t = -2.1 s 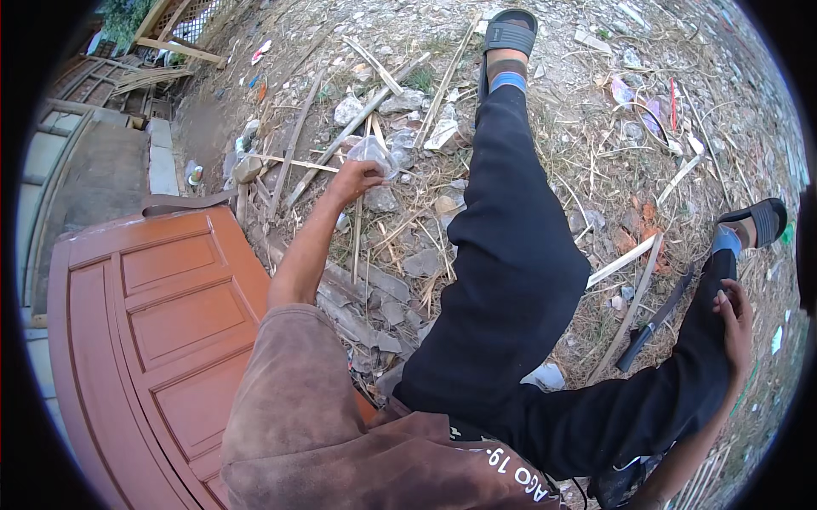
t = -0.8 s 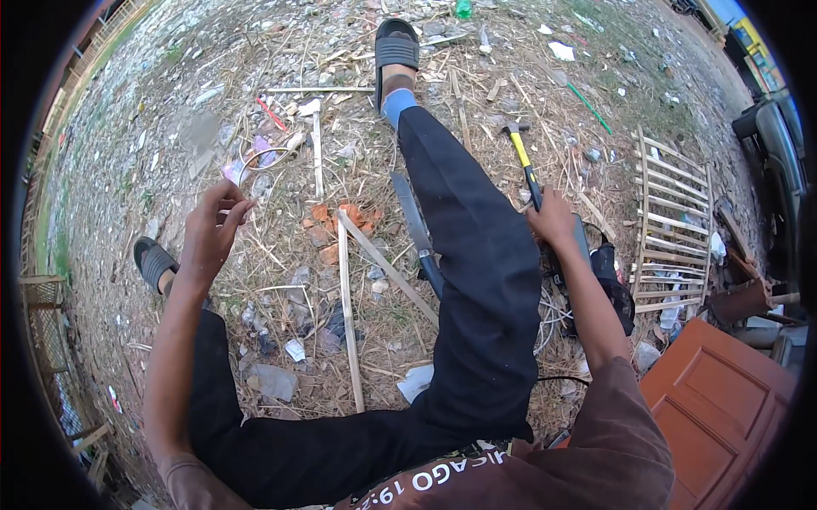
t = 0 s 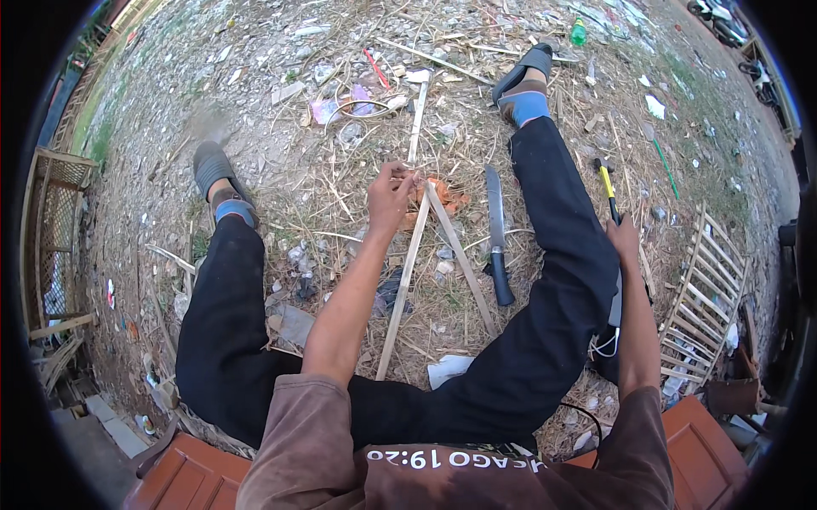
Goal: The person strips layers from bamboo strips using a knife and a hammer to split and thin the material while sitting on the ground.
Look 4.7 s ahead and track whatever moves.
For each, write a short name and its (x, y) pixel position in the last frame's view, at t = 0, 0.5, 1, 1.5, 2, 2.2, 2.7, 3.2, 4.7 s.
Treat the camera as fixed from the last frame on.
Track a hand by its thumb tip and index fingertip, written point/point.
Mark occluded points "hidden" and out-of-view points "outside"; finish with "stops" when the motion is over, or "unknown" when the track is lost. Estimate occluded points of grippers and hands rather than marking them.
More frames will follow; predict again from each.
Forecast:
claw hammer with yellow and black handle: (609, 191) (689, 164) (593, 146) (502, 180) (485, 190) (480, 198) (471, 210) (464, 211) (465, 218)
left hand: (414, 177)/(406, 169) (388, 162)/(375, 157) (420, 168)/(405, 156) (430, 179)/(429, 176) (432, 184)/(429, 178) (433, 183)/(431, 178) (430, 183)/(427, 179) (429, 183)/(426, 179) (434, 183)/(418, 167)
right hand: (608, 219)/(620, 224) (670, 187)/(669, 186) (548, 172)/(558, 166) (488, 238)/(488, 230) (484, 249)/(482, 244) (488, 256)/(485, 250) (483, 258)/(490, 254) (473, 257)/(478, 253) (482, 262)/(487, 254)

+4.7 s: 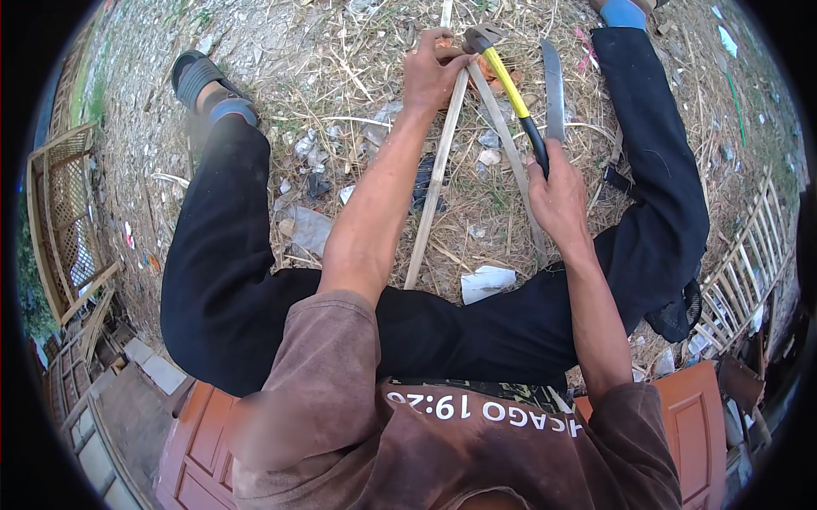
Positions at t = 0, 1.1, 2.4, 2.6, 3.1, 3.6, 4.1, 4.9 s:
claw hammer with yellow and black handle: (516, 102) (513, 100) (529, 83) (514, 94) (508, 101) (531, 100) (544, 69) (560, 76)
left hand: (472, 58)/(452, 38) (474, 61)/(451, 40) (493, 83)/(448, 35) stops
right hand: (535, 161)/(541, 151) (531, 163)/(534, 147) (539, 150)/(540, 135) (531, 154)/(534, 146) (529, 155)/(534, 142) (530, 156)/(538, 149) (575, 88)/(584, 88) (576, 86)/(581, 86)

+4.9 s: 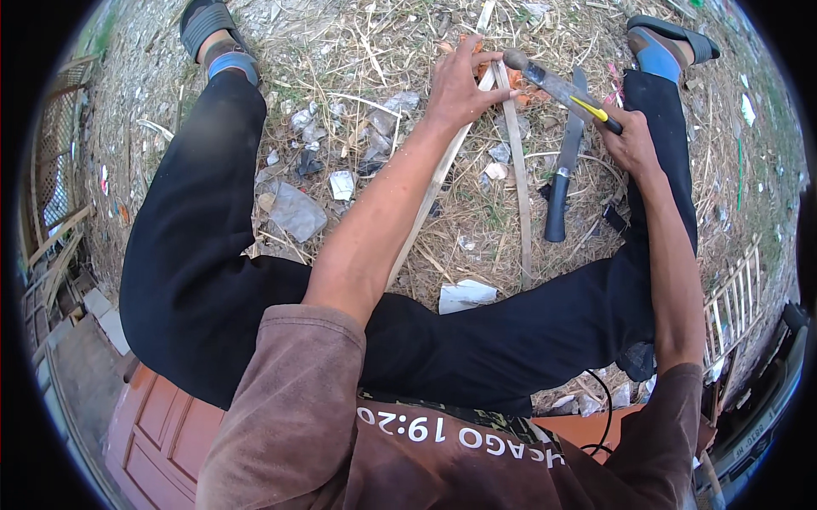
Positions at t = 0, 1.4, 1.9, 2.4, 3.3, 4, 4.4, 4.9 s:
claw hammer with yellow and black handle: (581, 105) (585, 107) (557, 106) (561, 109) (546, 113) (572, 99) (558, 97) (566, 120)
pale bamboo strip: (438, 176) (438, 176) (438, 176) (438, 176) (438, 176) (438, 176) (438, 176) (486, 91)
left hand: (510, 94)/(476, 38) (513, 94)/(474, 34) (515, 96)/(475, 35) (508, 86)/(477, 40) (507, 85)/(460, 19) (519, 91)/(466, 25) (511, 88)/(455, 23) (497, 100)/(474, 64)
right hand: (595, 119)/(599, 120) (595, 140)/(599, 141) (583, 141)/(590, 146) (590, 141)/(596, 145) (579, 145)/(582, 145) (585, 149)/(588, 154) (574, 146)/(578, 155) (554, 170)/(564, 180)

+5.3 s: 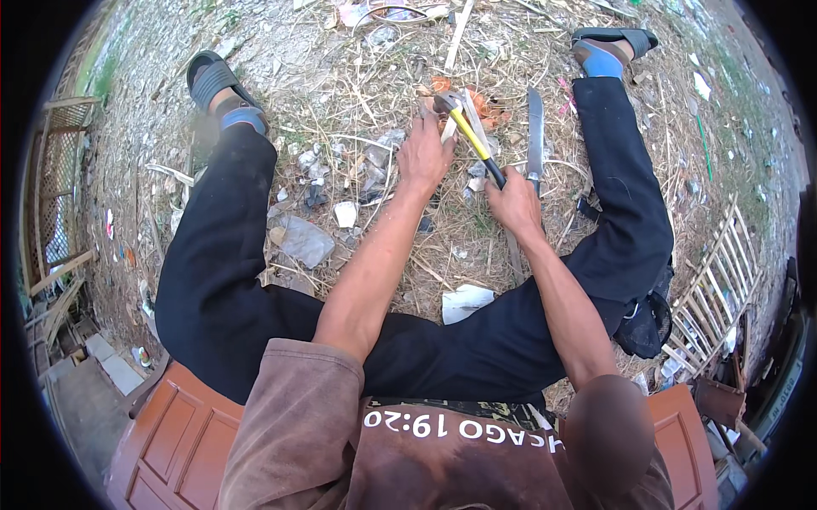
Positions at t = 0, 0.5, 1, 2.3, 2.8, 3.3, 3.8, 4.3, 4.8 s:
claw hammer with yellow and black handle: (472, 138) (487, 86) (475, 83) (568, 101) (514, 140) (535, 146) (527, 139) (516, 140) (516, 153)
pale bamboo strip: (448, 130) (416, 80) (413, 76) (306, 67) (346, 102) (351, 107) (352, 109) (360, 109) (359, 116)
grayish bamboo strip: (483, 138) (488, 130) (486, 91) (365, 13) (393, 63) (395, 65) (394, 62) (396, 59) (398, 71)
left hand: (452, 136)/(434, 123) (442, 86)/(429, 86) (444, 73)/(443, 73) (425, 61)/(438, 44) (432, 111)/(441, 98) (439, 112)/(447, 103) (439, 114)/(446, 104) (443, 112)/(450, 103) (443, 118)/(448, 110)
right hand: (490, 184)/(503, 178) (490, 144)/(504, 141) (493, 136)/(504, 138) (556, 150)/(551, 165) (512, 187)/(516, 192) (525, 184)/(524, 189) (523, 179)/(524, 189) (522, 175)/(524, 186) (520, 196)/(523, 202)

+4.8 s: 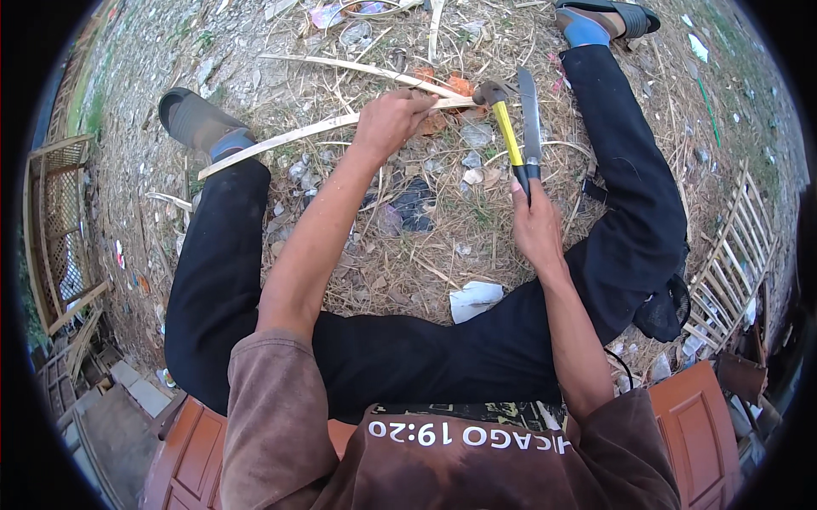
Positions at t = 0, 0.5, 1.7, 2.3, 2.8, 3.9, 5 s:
claw hammer with yellow and black handle: (509, 138) (533, 122) (531, 131) (565, 137) (555, 135) (472, 96) (497, 152)
pale bamboo strip: (332, 125) (336, 121) (339, 118) (287, 68) hidden (286, 10) (400, 158)
grayish bamboo strip: (370, 69) (370, 67) (374, 69) (369, 0) outside (440, 28) (458, 147)
left hand: (428, 110)/(432, 100) (430, 110)/(432, 100) (430, 108)/(430, 98) (406, 22)/(406, 12) unknown
right hand: (518, 183)/(523, 189) (514, 171)/(516, 180) (509, 173)/(511, 187) (544, 169)/(528, 176) (537, 173)/(527, 190) (426, 155)/(447, 146) (472, 205)/(491, 203)

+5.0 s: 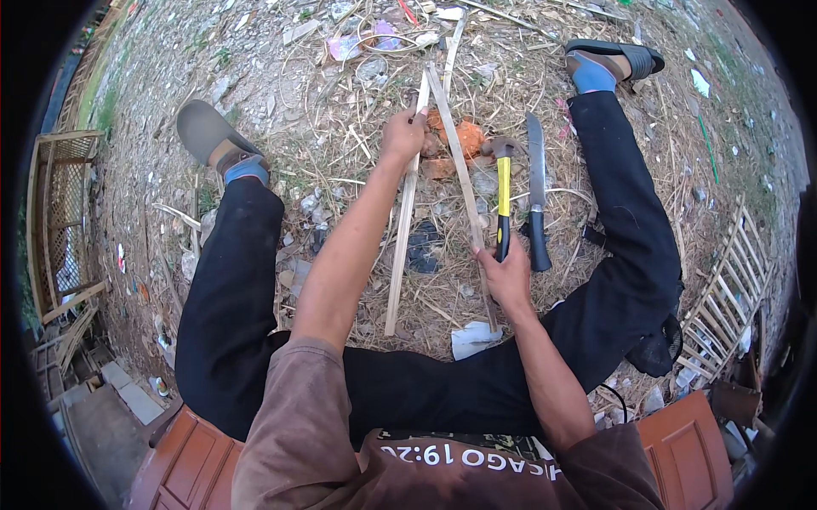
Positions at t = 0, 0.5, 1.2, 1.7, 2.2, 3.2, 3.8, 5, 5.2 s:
claw hammer with yellow and black handle: (503, 198) (486, 214) (458, 189) (479, 191) (487, 200) (482, 186) (526, 180) (536, 171) (505, 182)
pale bamboo strip: (408, 198) (398, 224) (391, 221) (421, 222) (416, 226) (418, 227) (419, 248) (416, 254) (413, 258)
grayish bamboo strip: (466, 191) (461, 220) (462, 228) (489, 176) (499, 185) (496, 171) (509, 205) (510, 215) (502, 212)
left hand: (428, 110)/(430, 122) (434, 136)/(432, 132) (415, 125)/(416, 118) (440, 139)/(440, 132) (443, 151)/(436, 143) (441, 156)/(439, 143) (460, 187)/(452, 160) stops
right hand: (477, 249)/(495, 247) (467, 270)/(491, 261) (460, 244)/(482, 233) (500, 240)/(513, 226) (518, 248)/(528, 238) (505, 234)/(513, 222) (517, 208)/(513, 221) (530, 197)/(521, 218) (508, 204)/(506, 227)

